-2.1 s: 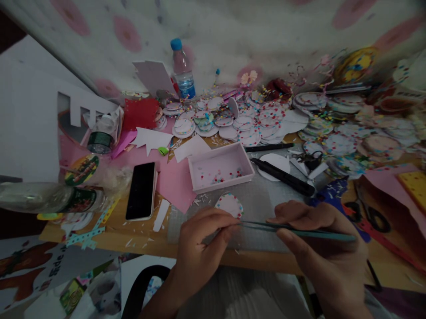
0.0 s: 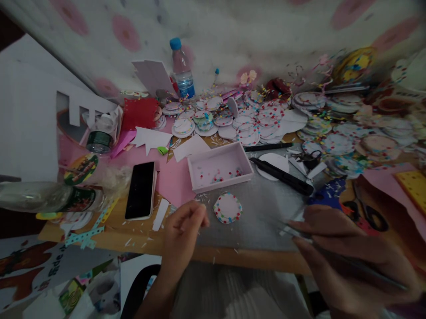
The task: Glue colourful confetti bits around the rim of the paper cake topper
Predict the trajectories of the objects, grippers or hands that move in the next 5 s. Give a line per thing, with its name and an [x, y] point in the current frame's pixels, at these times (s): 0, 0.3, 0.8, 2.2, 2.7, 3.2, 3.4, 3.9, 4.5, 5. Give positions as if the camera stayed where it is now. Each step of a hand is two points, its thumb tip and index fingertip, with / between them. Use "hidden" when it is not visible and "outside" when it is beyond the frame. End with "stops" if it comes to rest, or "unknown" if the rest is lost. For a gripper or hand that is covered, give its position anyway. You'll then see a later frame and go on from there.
teal tweezers: hidden [341, 226] [293, 201] [250, 186] [258, 177] [249, 183] [249, 183] [274, 174] [281, 238] [306, 250]
pale pink confetti box: [220, 167] [220, 167] [226, 178] [221, 172] [221, 170] [221, 170] [221, 170] [213, 160] stops
left hand: [203, 207]/[206, 226] [188, 203]/[190, 201] [198, 201]/[209, 198] [203, 192]/[205, 200] [201, 190]/[206, 197] [201, 191]/[206, 199] [201, 190]/[205, 198] [198, 183]/[205, 182] [228, 227]/[236, 230] [221, 224]/[227, 228]

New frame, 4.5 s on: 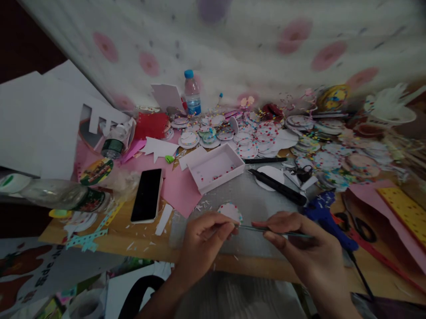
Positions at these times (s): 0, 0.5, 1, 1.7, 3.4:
teal tweezers: [276, 232] [298, 245] [278, 232] [279, 237] [220, 245]
left hand: [231, 223]/[238, 227] [225, 223]/[230, 227] [229, 224]/[237, 229] [237, 220]/[245, 230] [229, 219]/[235, 236]
right hand: [263, 231]/[271, 235] [288, 243]/[303, 239] [267, 230]/[284, 230] [270, 240]/[281, 253] unknown

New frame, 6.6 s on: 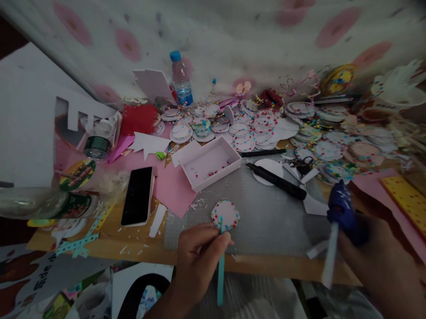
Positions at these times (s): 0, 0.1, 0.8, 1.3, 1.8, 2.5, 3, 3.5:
teal tweezers: [221, 262] [221, 264] [262, 274] [287, 235] [273, 228] [270, 228] [274, 225] [276, 237]
blue hot glue gun: [344, 213] [340, 214] [329, 219] stops
tiny blue confetti bit: [221, 218] [220, 218] [237, 216] [248, 216] [238, 214] [237, 216] hidden hidden
left hand: [225, 232]/[233, 254] [225, 230]/[234, 251] [255, 231]/[247, 260] [237, 236]/[237, 201] [234, 221]/[236, 201] [235, 222]/[236, 202] [234, 221]/[236, 202] [213, 225]/[208, 194]
right hand: [328, 223]/[342, 218] [329, 225]/[341, 219] [258, 256]/[260, 275] [276, 223]/[285, 232] [262, 218]/[271, 225] [260, 218]/[269, 227] [264, 215]/[274, 224] [265, 233]/[272, 226]

